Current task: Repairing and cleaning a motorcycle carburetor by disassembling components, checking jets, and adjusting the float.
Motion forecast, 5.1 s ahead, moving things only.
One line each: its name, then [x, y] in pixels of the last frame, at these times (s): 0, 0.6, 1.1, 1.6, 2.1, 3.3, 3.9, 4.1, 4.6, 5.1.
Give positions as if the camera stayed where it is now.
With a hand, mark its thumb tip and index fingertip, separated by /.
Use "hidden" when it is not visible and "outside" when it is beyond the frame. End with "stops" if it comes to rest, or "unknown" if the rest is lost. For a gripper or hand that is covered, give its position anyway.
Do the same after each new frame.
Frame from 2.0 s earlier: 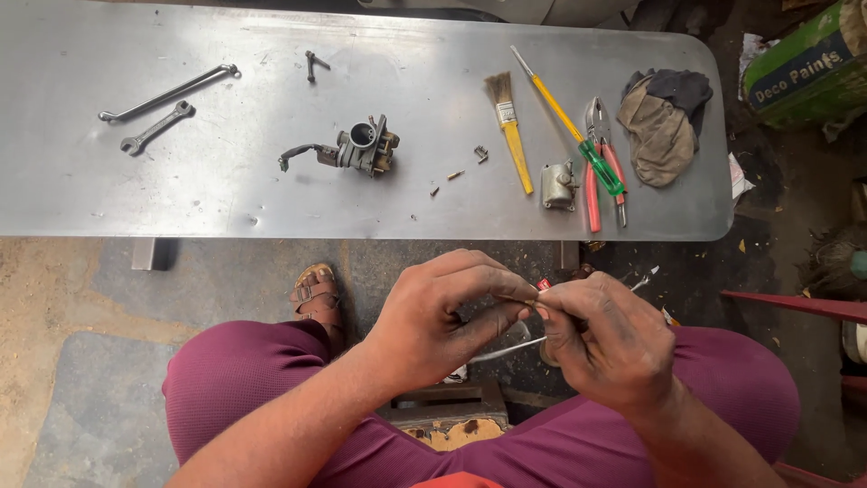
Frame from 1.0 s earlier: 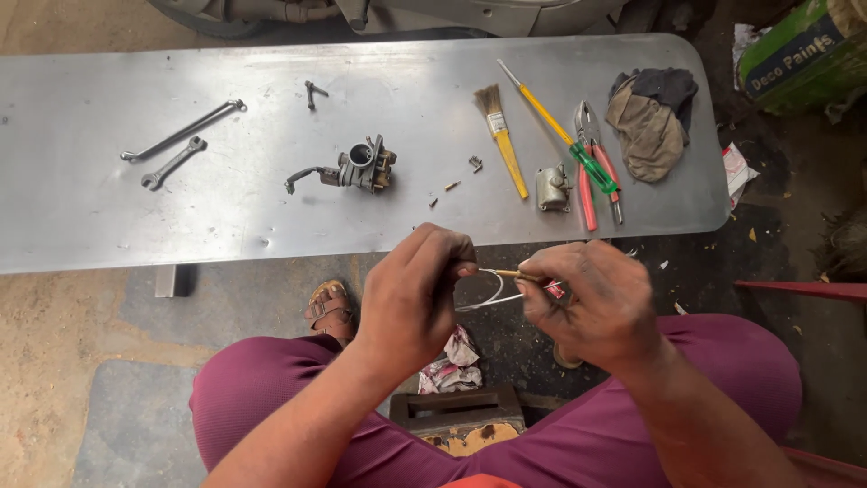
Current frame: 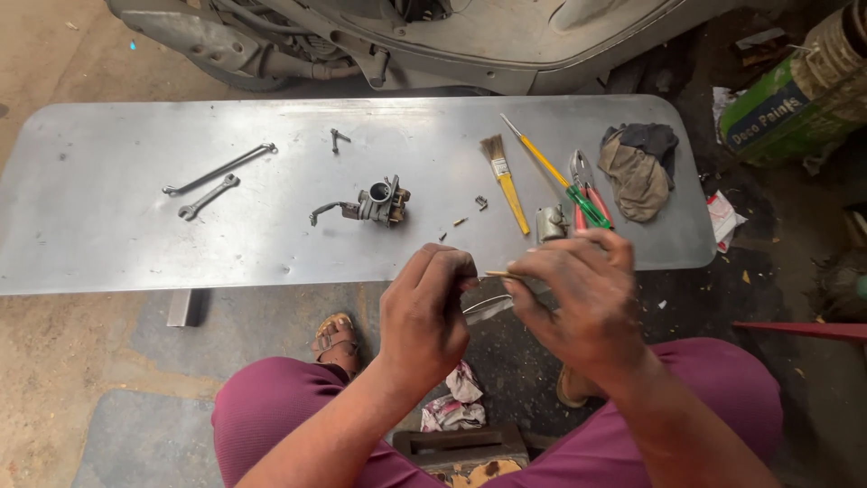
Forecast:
small brass carburetor jet tube: [505, 275] [510, 268] [510, 263] [495, 270] [478, 264] [468, 301] [503, 307] stops
looped silver wire cable: [488, 305] [486, 306] [492, 313] [487, 327] [482, 330] [528, 400] [519, 385] [518, 374] stops
left hand: [443, 279]/[458, 267] [435, 275]/[452, 257] [435, 256]/[438, 249] [490, 280]/[492, 265] [468, 260]/[473, 251] [458, 309]/[461, 292] [482, 319]/[490, 303] [484, 323]/[487, 305] [486, 328]/[486, 306] [487, 330]/[486, 309]
right hand: [512, 281]/[521, 271] [507, 281]/[515, 266] [522, 272]/[531, 260] [508, 289]/[524, 269] [508, 279]/[507, 268] [581, 293]/[565, 279] [571, 326]/[580, 313] [558, 319]/[567, 307] [552, 322]/[561, 307] [550, 323]/[558, 307]

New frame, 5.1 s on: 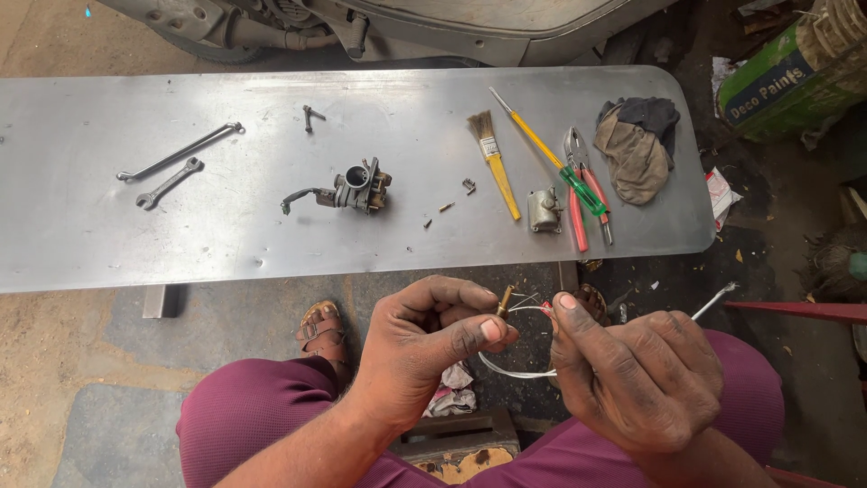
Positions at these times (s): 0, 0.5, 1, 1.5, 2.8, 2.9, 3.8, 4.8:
small brass carburetor jet tube: [504, 302] [494, 296] [504, 301] [508, 308] [510, 322] [511, 318] [511, 319] [520, 318]
looped silver wire cable: [515, 374] [506, 373] [502, 390] [546, 417] [507, 411] [509, 408] [518, 419] [505, 411]
left hand: [486, 325]/[484, 301] [490, 326]/[481, 302] [499, 335]/[490, 311] [500, 341]/[495, 314] [500, 349]/[497, 328] [500, 348]/[497, 326] [503, 336]/[512, 322] [509, 340]/[506, 322]
right hand: [557, 318]/[568, 302] [549, 319]/[542, 295] [524, 315]/[534, 294] [540, 325]/[539, 301] [525, 320]/[538, 309] [525, 323]/[537, 311] [530, 328]/[540, 317] [534, 320]/[539, 310]

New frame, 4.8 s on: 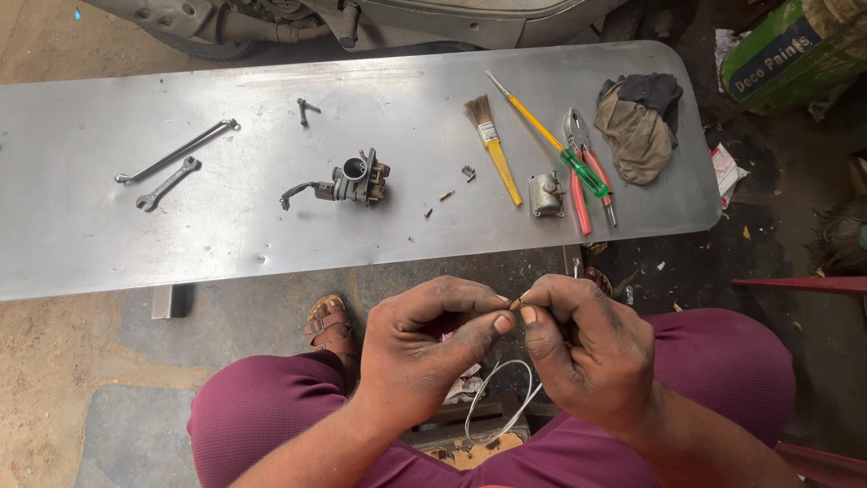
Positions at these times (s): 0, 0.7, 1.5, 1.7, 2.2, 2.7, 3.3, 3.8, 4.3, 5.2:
small brass carburetor jet tube: [515, 305] [508, 299] [494, 291] [494, 292] [493, 292] [494, 293] [493, 294] [493, 299] [495, 298] [487, 298]
left hand: [503, 328]/[500, 310] [492, 321]/[489, 301] [478, 307]/[479, 286] [476, 307]/[479, 289] [477, 309]/[478, 288] [477, 310]/[479, 291] [485, 318]/[479, 296] [488, 325]/[481, 302] [485, 323]/[479, 298] [478, 319]/[472, 295]
right hand: [528, 307]/[534, 296] [529, 303]/[538, 291] [531, 300]/[541, 287] [532, 302]/[542, 286] [530, 306]/[540, 291] [530, 306]/[541, 291] [526, 305]/[537, 292] [519, 307]/[530, 294] [520, 310]/[530, 295] [507, 320]/[520, 303]

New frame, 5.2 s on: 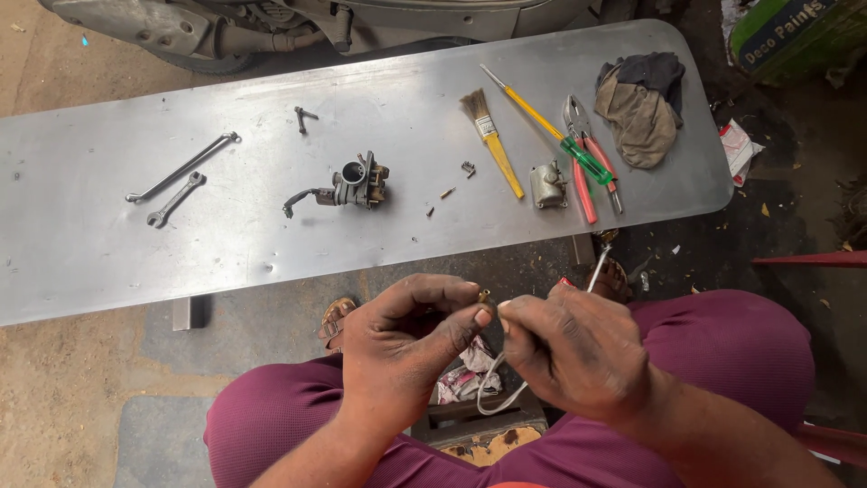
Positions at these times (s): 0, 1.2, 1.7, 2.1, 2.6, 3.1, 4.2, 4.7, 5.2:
looped silver wire cable: [500, 393] [512, 359] [508, 361] [504, 364] [497, 369] [488, 372] [490, 377] stops
left hand: [476, 319]/[469, 294] [467, 296]/[472, 280] [439, 280]/[448, 255] [465, 309]/[469, 285] [483, 315]/[489, 296] [484, 312]/[484, 294] [475, 309]/[477, 287] stops
right hand: [503, 319]/[514, 301] [531, 283]/[519, 253] [566, 173]/[551, 158] [561, 222]/[554, 204] [516, 298]/[521, 284] [507, 298]/[514, 283] stops

